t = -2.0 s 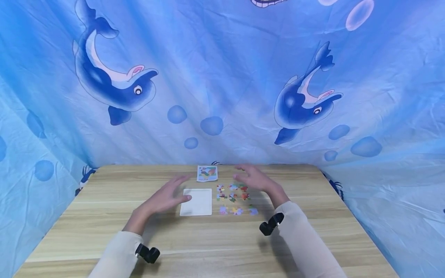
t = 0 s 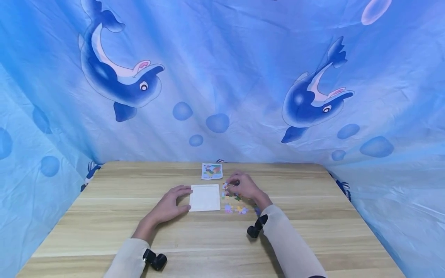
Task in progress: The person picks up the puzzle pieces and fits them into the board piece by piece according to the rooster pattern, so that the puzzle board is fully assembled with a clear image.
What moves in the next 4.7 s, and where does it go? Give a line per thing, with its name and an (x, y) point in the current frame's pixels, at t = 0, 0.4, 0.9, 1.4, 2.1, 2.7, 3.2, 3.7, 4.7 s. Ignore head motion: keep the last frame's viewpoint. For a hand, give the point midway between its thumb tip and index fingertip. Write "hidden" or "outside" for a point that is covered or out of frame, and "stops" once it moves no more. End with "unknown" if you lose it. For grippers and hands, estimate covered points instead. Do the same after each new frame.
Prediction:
rooster head corner puzzle piece: (226, 187) (215, 186) (199, 189) stops
light blue edge puzzle piece: (239, 186) (239, 186) (239, 186) (239, 186) (239, 186) (239, 186) (238, 186) (237, 184) (207, 189)
right hand: (222, 188) (211, 187) (195, 191) (193, 191) (220, 182) (237, 187) (237, 188) (236, 186) (206, 191)

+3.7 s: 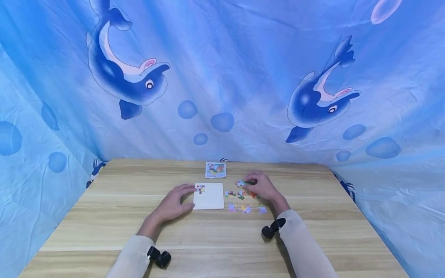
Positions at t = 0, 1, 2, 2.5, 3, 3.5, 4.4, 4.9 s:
light blue edge puzzle piece: (241, 183) (211, 188) stops
right hand: (239, 185) (209, 189) (206, 189) (206, 189) (206, 190) (206, 190) (248, 182) (252, 187)

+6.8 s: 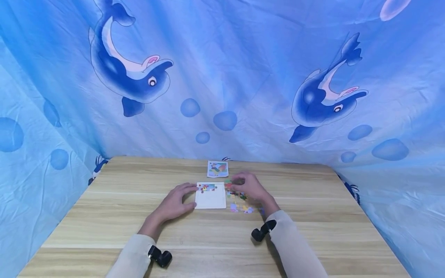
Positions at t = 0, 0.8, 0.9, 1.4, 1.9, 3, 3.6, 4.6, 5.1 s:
green and red corner puzzle piece: (229, 185) (219, 187) stops
green and purple edge puzzle piece: (232, 194) (232, 194) (232, 194) (232, 194) (232, 194) (232, 194) (232, 194) (218, 192) (205, 193)
right hand: (226, 185) (217, 188) (217, 188) (215, 189) (215, 190) (231, 197) (229, 197) (217, 193) (204, 194)

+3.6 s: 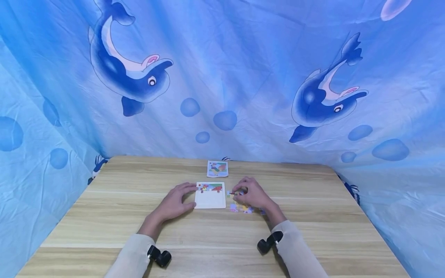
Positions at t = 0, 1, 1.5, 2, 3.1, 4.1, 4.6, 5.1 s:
green and purple edge puzzle piece: (232, 194) (218, 192) (205, 193) stops
right hand: (229, 197) (217, 193) (203, 194) (199, 196) (203, 191) (241, 198) stops

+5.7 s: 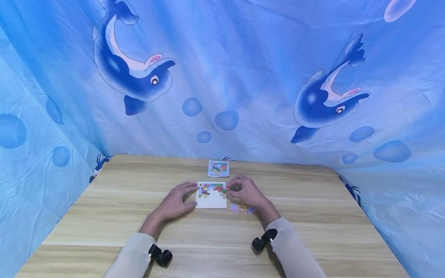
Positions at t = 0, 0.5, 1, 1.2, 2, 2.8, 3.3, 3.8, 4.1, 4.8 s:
rooster body puzzle piece: (223, 192) (212, 192) stops
orange rooster tail puzzle piece: (257, 195) (257, 195) (257, 195) (257, 195) (257, 195) (257, 195) (257, 195) (257, 195) (257, 195) (234, 189)
right hand: (222, 193) (211, 194) (208, 196) (208, 196) (207, 195) (243, 192) (258, 198) (257, 199) (257, 199) (233, 191)

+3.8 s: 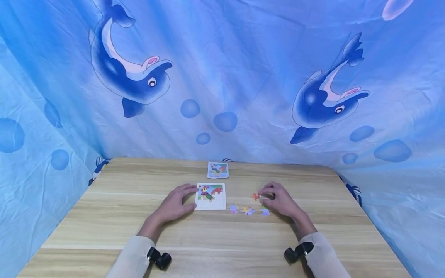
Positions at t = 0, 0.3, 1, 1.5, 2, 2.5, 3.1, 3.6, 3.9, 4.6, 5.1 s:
orange rooster tail puzzle piece: (257, 196) (257, 196) (234, 190) (217, 193) stops
right hand: (256, 200) (256, 200) (232, 192) (218, 197) (216, 197) (215, 196) (212, 197) (225, 203) (234, 211) stops

